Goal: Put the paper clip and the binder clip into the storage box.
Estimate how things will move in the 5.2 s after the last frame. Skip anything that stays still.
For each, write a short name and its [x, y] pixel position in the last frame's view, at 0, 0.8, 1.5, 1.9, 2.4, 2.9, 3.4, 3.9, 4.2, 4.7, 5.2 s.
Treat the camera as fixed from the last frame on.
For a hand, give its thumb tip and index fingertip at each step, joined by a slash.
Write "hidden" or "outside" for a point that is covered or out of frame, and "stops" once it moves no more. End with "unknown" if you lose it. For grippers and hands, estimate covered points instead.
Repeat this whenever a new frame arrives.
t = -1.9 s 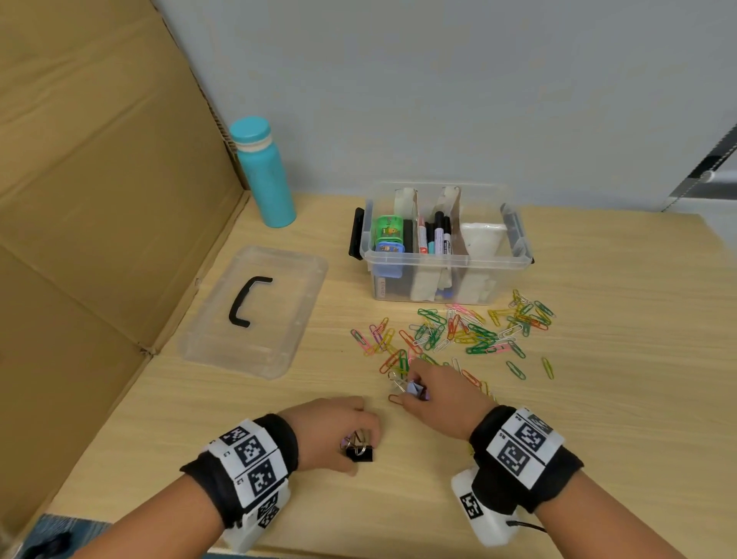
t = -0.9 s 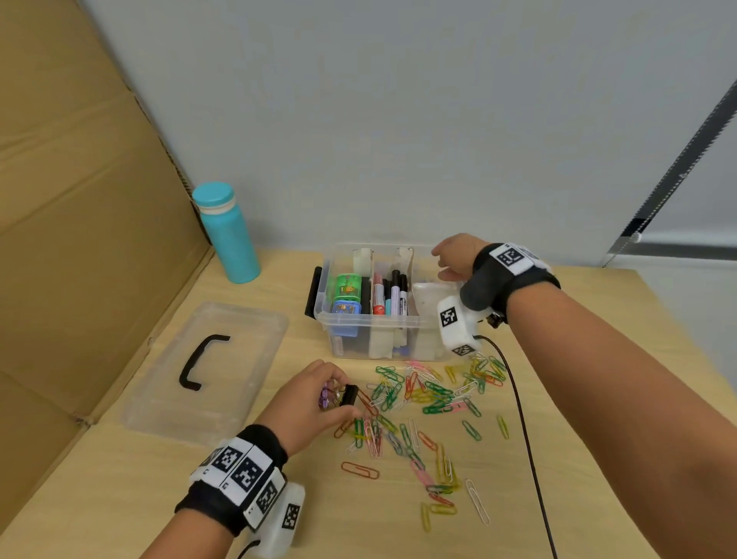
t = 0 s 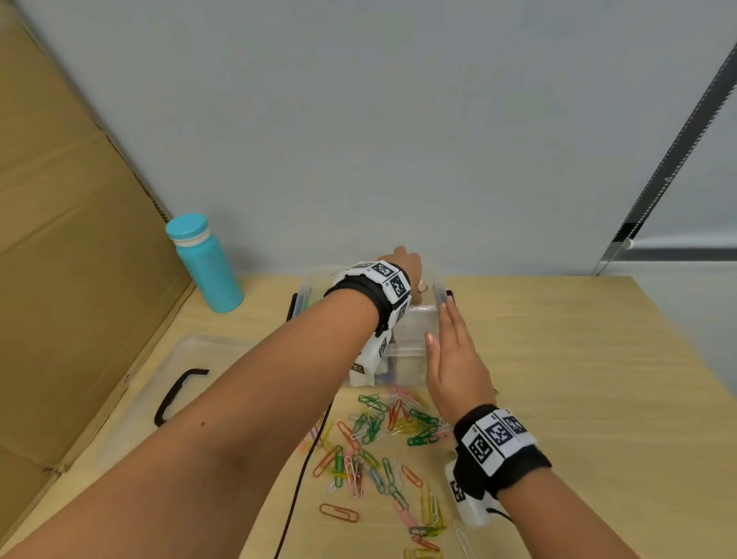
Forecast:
colored paper clips: [380, 444] [380, 444] [382, 457] [413, 468] [398, 452] [395, 455] [398, 458] [391, 463] stops
left hand: [419, 295]/[410, 270] [322, 386]/[336, 382] [346, 436]/[370, 387] [373, 467]/[389, 430] [417, 509]/[409, 490] [381, 476]/[381, 419] [372, 450]/[378, 440] [355, 443]/[360, 435] [349, 445]/[355, 438] [348, 426]/[358, 416] [421, 316]/[422, 313]
right hand: [430, 334]/[440, 301] [464, 384]/[464, 360] [406, 422]/[391, 388] [446, 498]/[443, 422] [433, 485]/[443, 445] [413, 459]/[418, 425] [433, 432]/[418, 428] [440, 326]/[424, 314] [409, 307]/[401, 309] [445, 336]/[435, 324] [447, 372]/[436, 334]

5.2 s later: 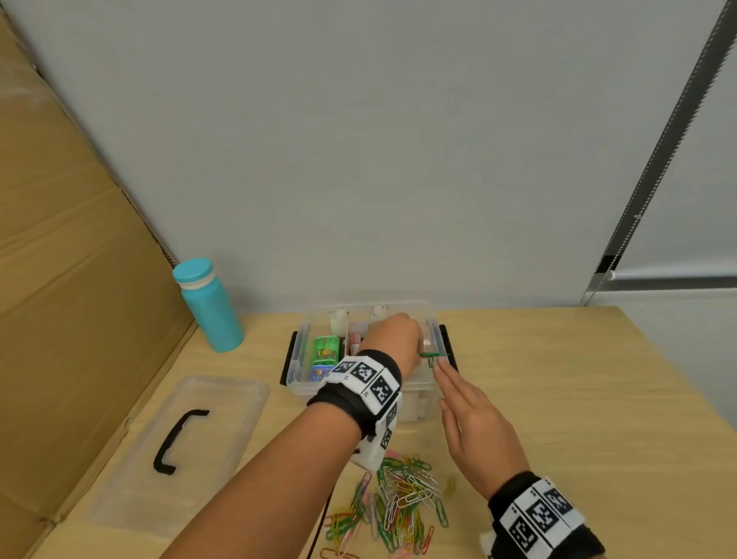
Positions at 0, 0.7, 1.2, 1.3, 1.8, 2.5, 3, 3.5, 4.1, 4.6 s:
left hand: [415, 351]/[417, 348] [346, 381]/[358, 377] [361, 532]/[368, 457] [367, 515]/[374, 464] [358, 481]/[364, 473] [347, 468]/[356, 452] [340, 460]/[350, 446] [422, 344]/[424, 339] [395, 391]/[405, 388] [380, 505]/[405, 459]
right hand: [442, 405]/[431, 368] [454, 413]/[449, 391] [404, 523]/[398, 450] [407, 498]/[393, 457] [425, 482]/[421, 488] [417, 342]/[415, 342] [429, 358]/[419, 354] [442, 407]/[438, 364] [438, 420]/[455, 379] [389, 550]/[415, 474]

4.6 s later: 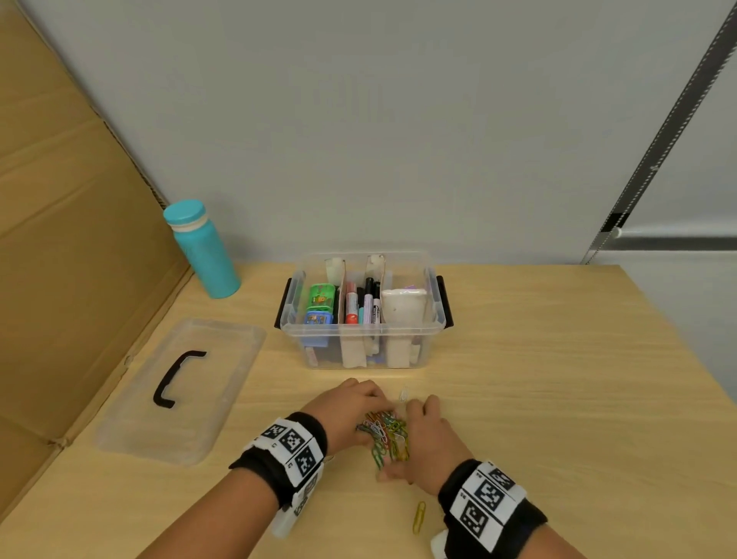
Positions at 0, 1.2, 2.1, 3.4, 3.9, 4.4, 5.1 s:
colored paper clips: [387, 435] [364, 414] [380, 426] stops
left hand: [370, 439]/[396, 400] [350, 407]/[362, 388] [399, 325]/[408, 311] [350, 435]/[345, 421] [346, 423]/[350, 419] [304, 412]/[326, 409] [335, 434]/[324, 442]
right hand: [377, 477]/[405, 413] [412, 286]/[405, 287] [435, 350]/[429, 318] [397, 430]/[397, 408] [412, 422]/[408, 401] [394, 470]/[392, 450] [411, 453]/[422, 449]

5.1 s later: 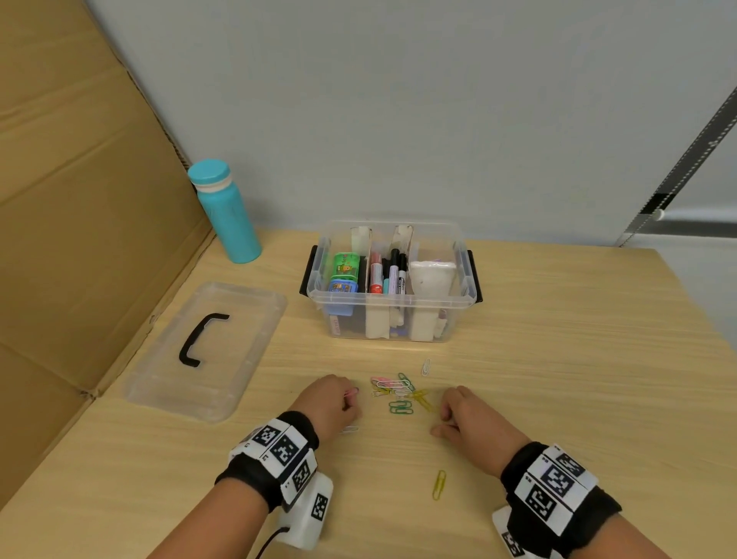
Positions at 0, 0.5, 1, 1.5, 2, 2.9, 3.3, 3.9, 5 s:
left hand: [356, 402]/[347, 409] [348, 388]/[341, 381] [354, 389]/[343, 386] [321, 379]/[329, 380] [336, 395]/[341, 413] [354, 412]/[354, 414] [385, 357]/[387, 354] [433, 270]/[447, 262] [378, 375]/[385, 368]
right hand: [432, 425]/[444, 421] [458, 426]/[461, 428] [462, 415]/[459, 407] [434, 470]/[459, 472] [436, 485]/[421, 468] [435, 269]/[439, 267] [460, 289]/[450, 275] [463, 324]/[456, 294] [418, 383]/[412, 376]

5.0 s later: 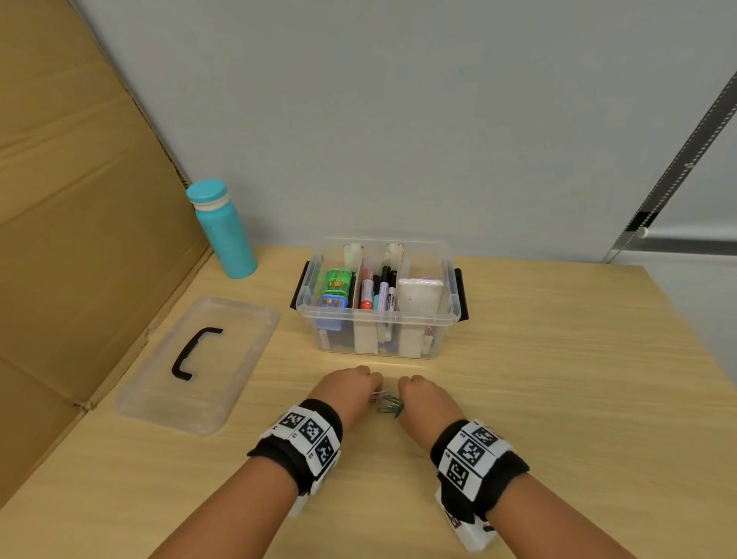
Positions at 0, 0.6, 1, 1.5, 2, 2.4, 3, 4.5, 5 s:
colored paper clips: [388, 403] [394, 410] [391, 401] [386, 403] [363, 388] [346, 381] [393, 396] [321, 378] [354, 352]
left hand: [367, 389]/[375, 383] [354, 379]/[363, 377] [388, 407]/[378, 393] [386, 407]/[380, 400] [370, 388]/[364, 399] [348, 374]/[361, 372] [398, 406]/[397, 389] [332, 381]/[325, 392] [366, 358]/[360, 364]
right hand: [406, 398]/[401, 391] [411, 406]/[413, 406] [404, 415]/[404, 416] [422, 419]/[430, 417] [430, 408]/[430, 422] [394, 427]/[398, 422] [408, 431]/[409, 422] [411, 296]/[419, 302] [447, 318]/[447, 288]

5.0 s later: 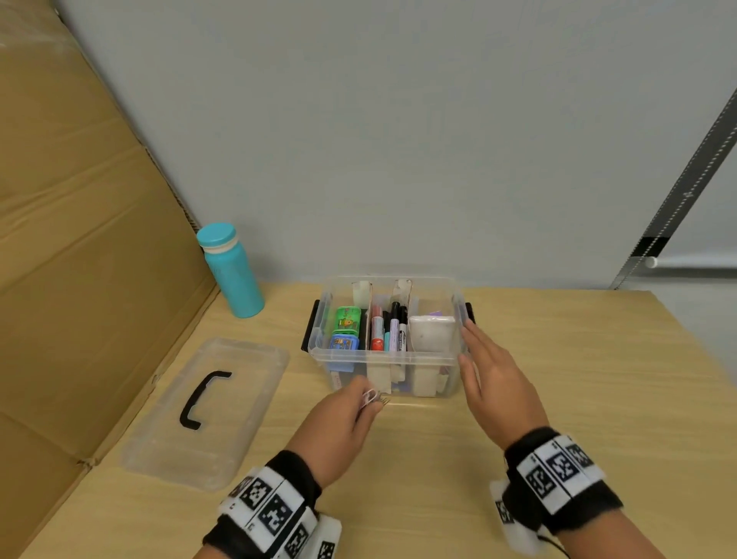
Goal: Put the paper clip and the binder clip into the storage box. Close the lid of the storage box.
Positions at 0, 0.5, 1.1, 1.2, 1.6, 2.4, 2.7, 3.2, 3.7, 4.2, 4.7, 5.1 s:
clear lid with black handle: [208, 410] [208, 410] [208, 410] [208, 410] [214, 408] [250, 382] [267, 382] [260, 386] [210, 348] [296, 328] [395, 313] [390, 317]
left hand: [382, 404]/[376, 410] [445, 337]/[430, 336] [396, 331]/[408, 310] [335, 353]/[343, 327] [195, 418]/[172, 392] [205, 385]/[171, 374] [229, 384]/[207, 374] [225, 413]/[224, 395] [166, 362]/[153, 341] [241, 312]/[239, 277] [330, 308]/[329, 291] [336, 310]/[324, 298]
right hand: [463, 357]/[460, 325] [449, 370]/[463, 325] [449, 369]/[464, 326] [447, 369]/[461, 327] [292, 417]/[283, 386] [219, 411]/[240, 363] [248, 417]/[284, 373] [279, 412]/[312, 381] [249, 407]/[262, 362] [363, 286]/[396, 268] [452, 307]/[474, 304] [436, 305]/[462, 285]

